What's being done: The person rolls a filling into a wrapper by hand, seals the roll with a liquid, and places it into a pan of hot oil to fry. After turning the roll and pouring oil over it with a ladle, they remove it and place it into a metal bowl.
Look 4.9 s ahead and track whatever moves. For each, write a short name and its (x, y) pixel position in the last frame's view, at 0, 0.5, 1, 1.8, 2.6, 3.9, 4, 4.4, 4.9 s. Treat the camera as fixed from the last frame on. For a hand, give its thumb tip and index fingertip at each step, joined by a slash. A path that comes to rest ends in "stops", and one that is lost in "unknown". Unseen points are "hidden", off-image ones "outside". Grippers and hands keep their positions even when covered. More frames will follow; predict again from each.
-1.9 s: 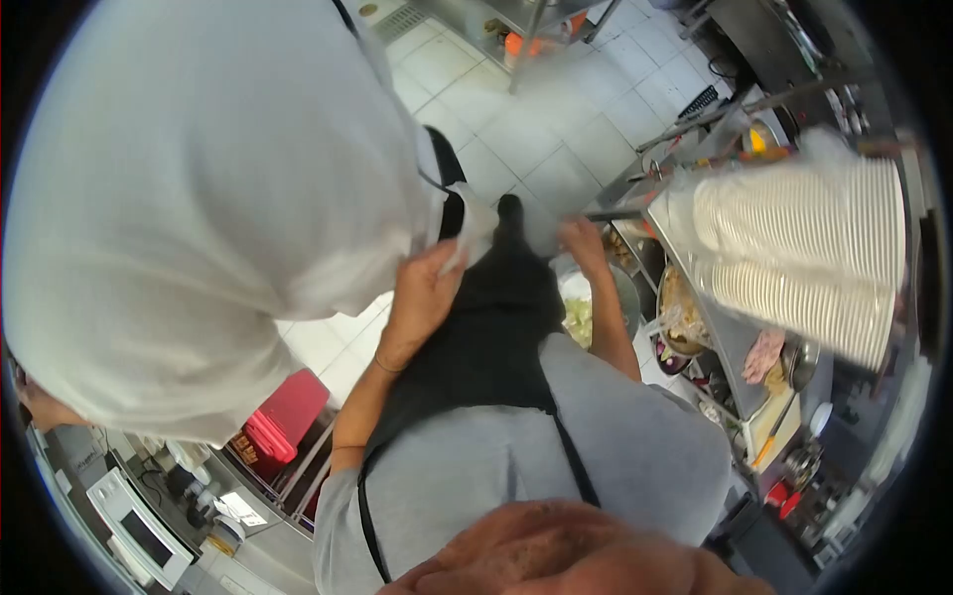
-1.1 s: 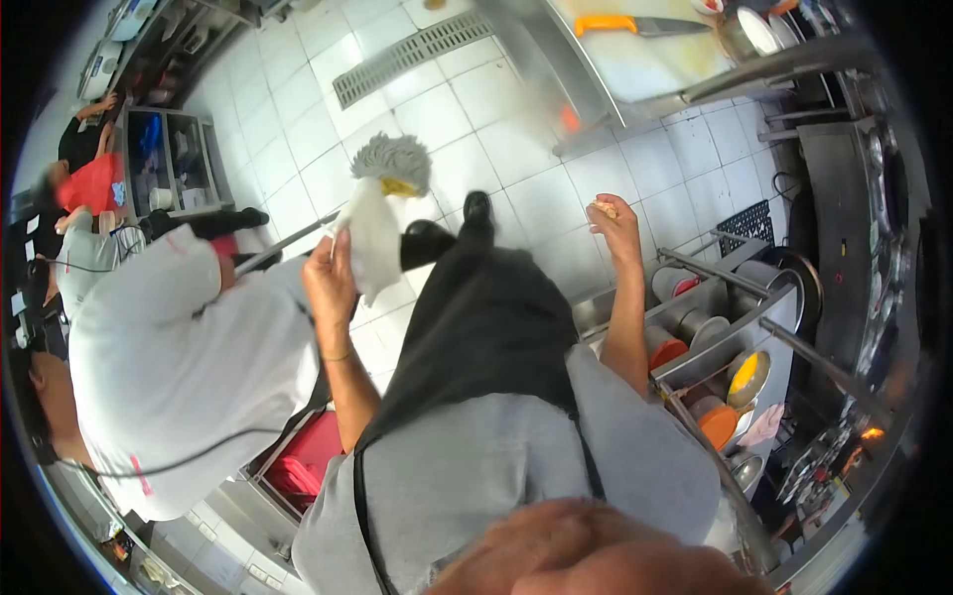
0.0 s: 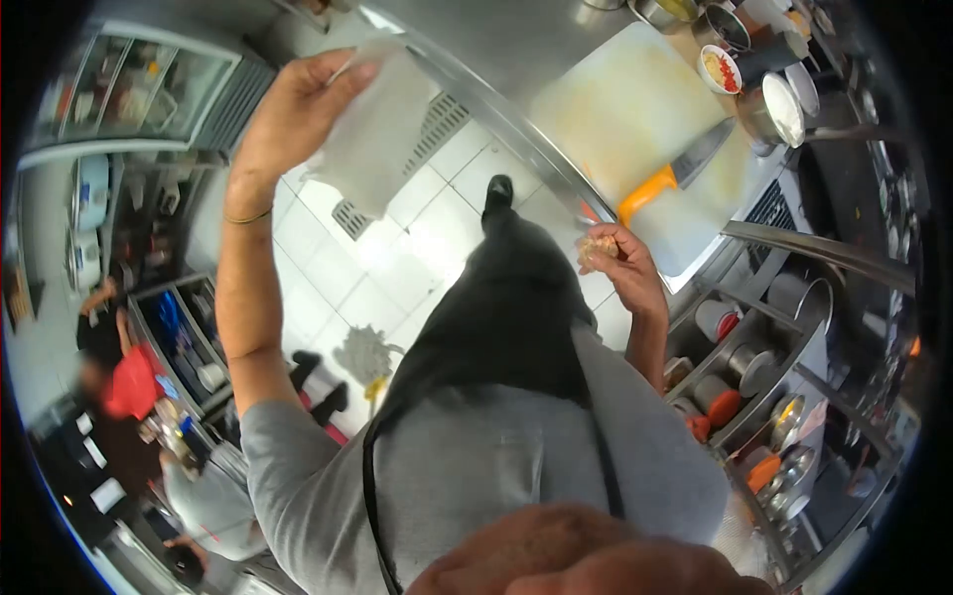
thin round white wrapper: (372, 126) (507, 16) (487, 8) outside (482, 24) (478, 3) stops
light brown shredded filling: (600, 245) (599, 116) (529, 70) (482, 80) (507, 42) outside outside outside outside
left hand: (376, 67)/(388, 76) outside outside outside outside outside outside outside outside
right hand: (591, 255)/(588, 234) (582, 115)/(588, 107) (532, 61)/(544, 64) (492, 72)/(502, 76) (493, 41)/(513, 38) outside outside (420, 4)/outside outside

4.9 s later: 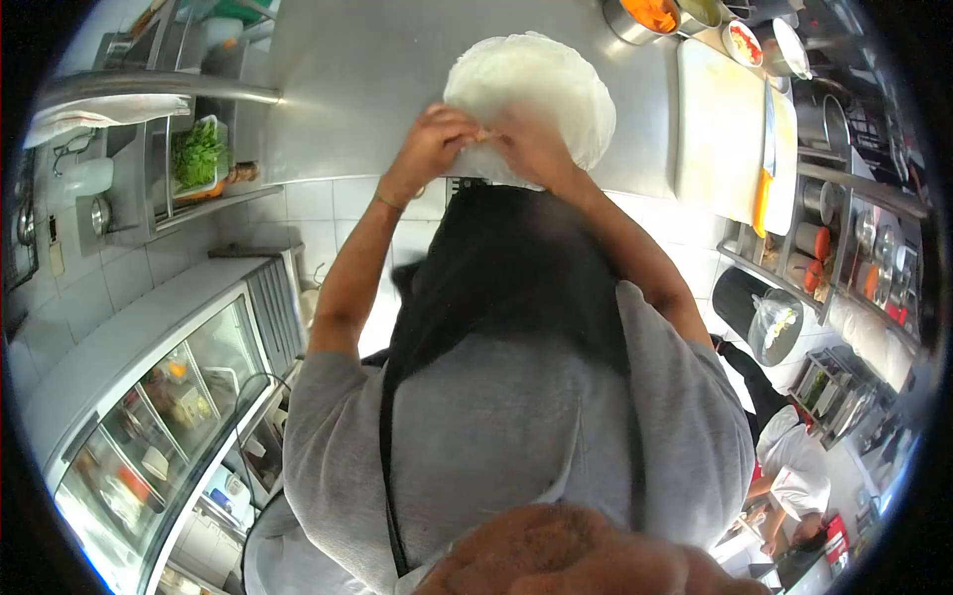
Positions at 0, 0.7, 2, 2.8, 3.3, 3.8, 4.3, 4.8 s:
light brown shredded filling: (485, 135) (498, 137) (541, 135) (565, 136) (571, 138) (583, 142) (496, 135) (589, 142)
left hand: (472, 140)/(477, 130) (486, 137)/(489, 121) (530, 143)/(533, 131) (549, 142)/(553, 135) (563, 138)/(565, 131) (573, 144)/(577, 137) (578, 144)/(580, 133) (583, 143)/(582, 135)
right hand: (491, 143)/(490, 132) (513, 142)/(512, 130) (553, 143)/(553, 128) (585, 150)/(584, 128) (592, 145)/(584, 125) (602, 149)/(596, 136) (599, 142)/(592, 132) (612, 147)/(608, 140)

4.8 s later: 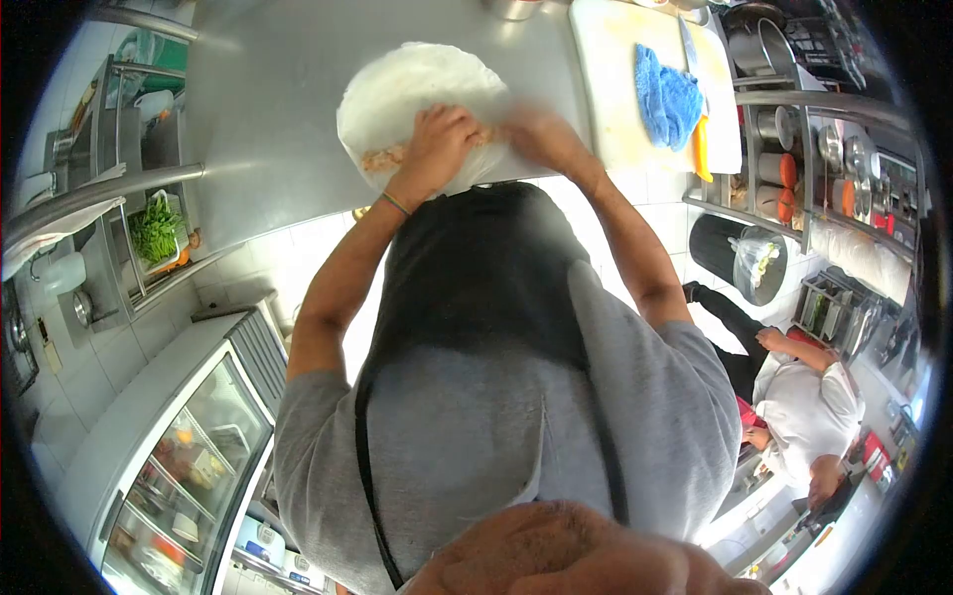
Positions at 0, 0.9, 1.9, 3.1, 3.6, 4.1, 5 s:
light brown shredded filling: (485, 135) (462, 137) (419, 147) (375, 164) (381, 162) (415, 147) (413, 147)
left hand: (477, 138)/(476, 131) (454, 148)/(454, 136) (405, 150)/(402, 132) (361, 181)/(356, 159) (362, 178)/(361, 157) (391, 167)/(389, 151) (407, 157)/(405, 146)
right hand: (511, 134)/(506, 127) (476, 145)/(470, 130) (452, 145)/(446, 137) (390, 163)/(384, 155) (402, 139)/(395, 125) (437, 156)/(435, 134) (428, 149)/(428, 144)

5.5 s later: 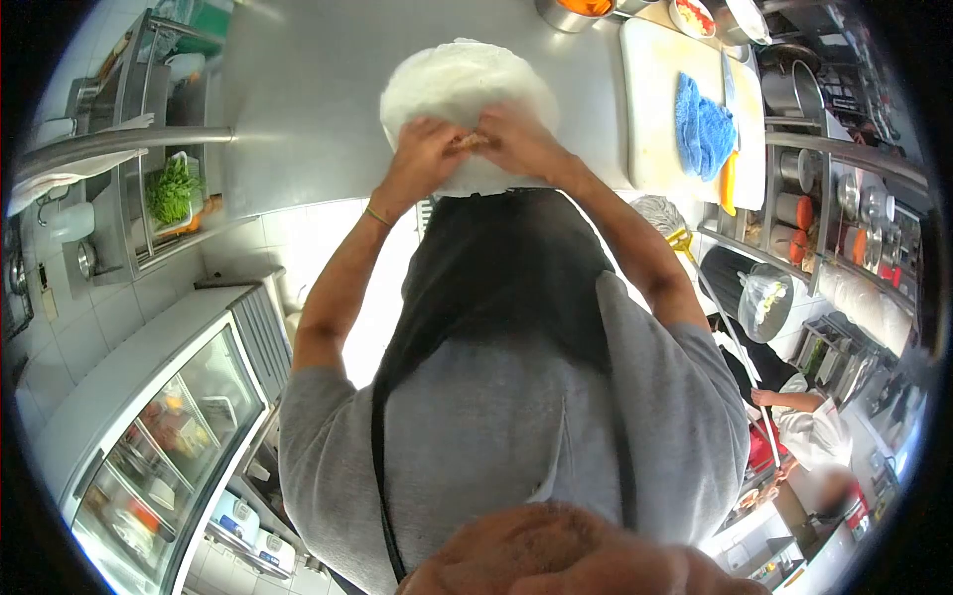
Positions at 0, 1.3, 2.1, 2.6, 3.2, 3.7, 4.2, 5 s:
thin round white wrapper: (469, 107) (469, 107) (464, 104) (462, 94) (453, 91) (461, 93) (460, 91) (476, 88)
left hand: (463, 152)/(464, 138) (391, 160)/(387, 135) (433, 125)/(429, 117) (460, 144)/(463, 123) (445, 135)/(442, 121) (417, 147)/(414, 130) (415, 143)/(410, 127) (512, 136)/(517, 115)
right hand: (480, 152)/(479, 136) (556, 142)/(554, 127) (506, 110)/(502, 105) (481, 144)/(466, 119) (474, 135)/(465, 116) (424, 139)/(419, 123) (460, 139)/(454, 126) (539, 133)/(536, 117)

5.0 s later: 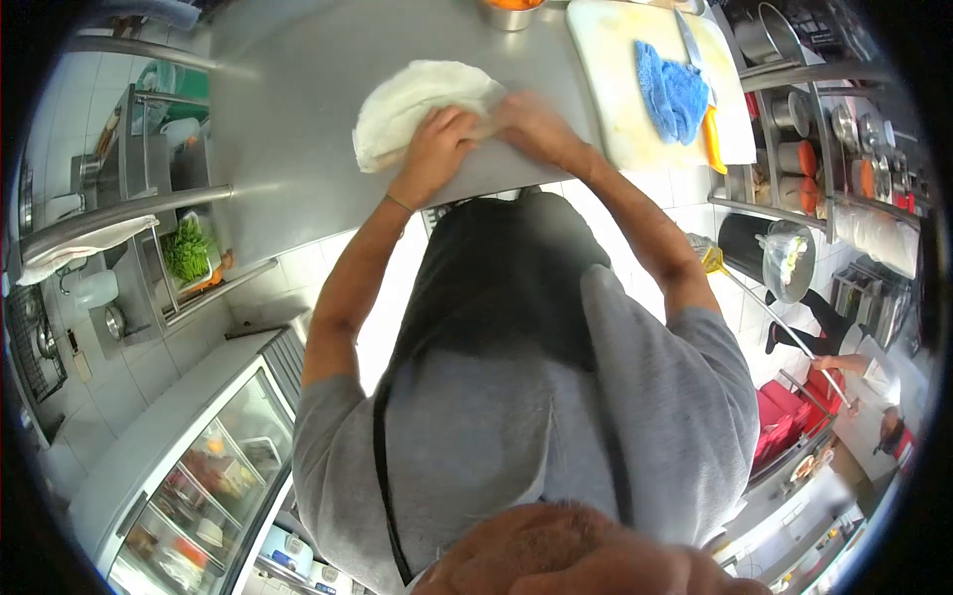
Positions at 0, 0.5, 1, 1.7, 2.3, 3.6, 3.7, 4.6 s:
left hand: (478, 143)/(478, 123) (498, 136)/(494, 119) (440, 153)/(431, 140) (432, 158)/(422, 146) (408, 138)/(408, 131) (418, 135)/(419, 115) (420, 146)/(423, 129) (429, 149)/(422, 130)
right hand: (504, 134)/(497, 120) (510, 129)/(510, 121) (459, 144)/(454, 130) (452, 151)/(448, 134) (444, 137)/(432, 133) (464, 122)/(444, 107) (471, 122)/(448, 113) (453, 137)/(440, 122)

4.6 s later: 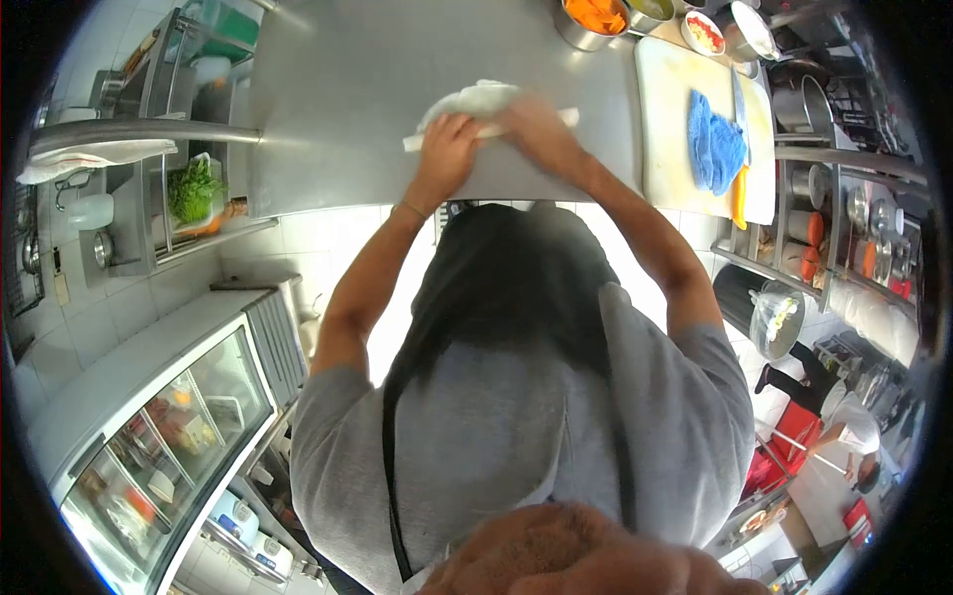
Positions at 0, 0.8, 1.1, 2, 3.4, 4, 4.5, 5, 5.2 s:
thin round white wrapper: (488, 116) (481, 124) (479, 124) (495, 113) (441, 138) (487, 123) (482, 124) (474, 125) hidden
left hand: (483, 142)/(481, 122) (410, 153)/(407, 148) (411, 142)/(411, 127) (482, 138)/(481, 122) (429, 158)/(420, 138) stops
right hand: (508, 137)/(499, 119) (547, 135)/(541, 113) (526, 138)/(515, 120) (528, 132)/(512, 111) (448, 139)/(433, 118) outside (656, 15)/outside (512, 131)/(503, 106) (502, 124)/(494, 101)

